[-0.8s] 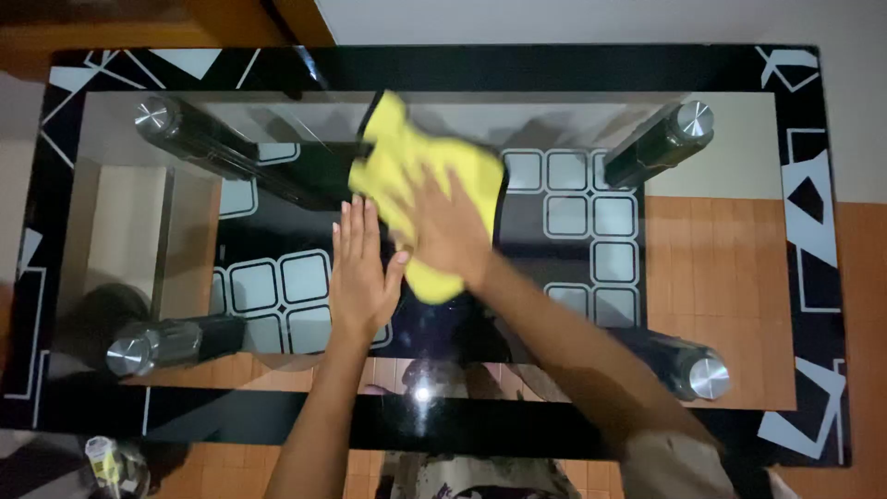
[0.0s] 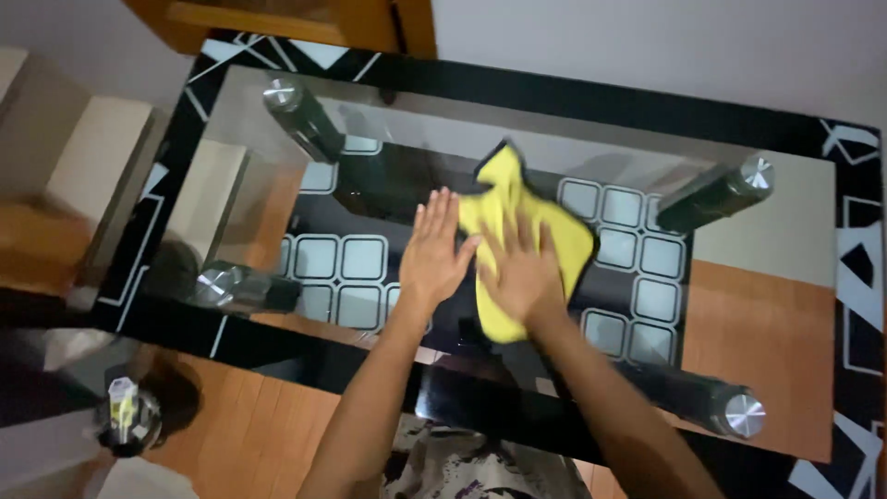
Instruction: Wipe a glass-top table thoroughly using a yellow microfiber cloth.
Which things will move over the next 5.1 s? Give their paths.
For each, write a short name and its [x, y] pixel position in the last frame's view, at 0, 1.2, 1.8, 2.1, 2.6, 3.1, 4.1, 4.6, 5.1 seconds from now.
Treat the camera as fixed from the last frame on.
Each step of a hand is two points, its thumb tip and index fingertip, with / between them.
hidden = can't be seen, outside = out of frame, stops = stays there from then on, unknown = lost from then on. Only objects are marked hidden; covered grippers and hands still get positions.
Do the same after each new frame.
yellow microfiber cloth with black trim: [524, 243] [590, 307] [465, 288] [730, 329] [443, 324] [546, 207] [238, 196] [258, 135] [297, 242]
left hand: [478, 237]/[452, 195] [290, 256]/[261, 216] [345, 268]/[321, 226] [350, 274]/[330, 237] [347, 274]/[332, 237] [347, 291]/[327, 246] [245, 192]/[232, 158] [320, 155]/[282, 111] [334, 254]/[315, 224]
right hand: [482, 268]/[486, 224] [556, 297]/[592, 292] [431, 318]/[445, 284] [689, 306]/[732, 312] [405, 350]/[411, 309] [499, 205]/[550, 198] [249, 187]/[252, 166] [552, 183]/[573, 165] [525, 197]/[541, 167]

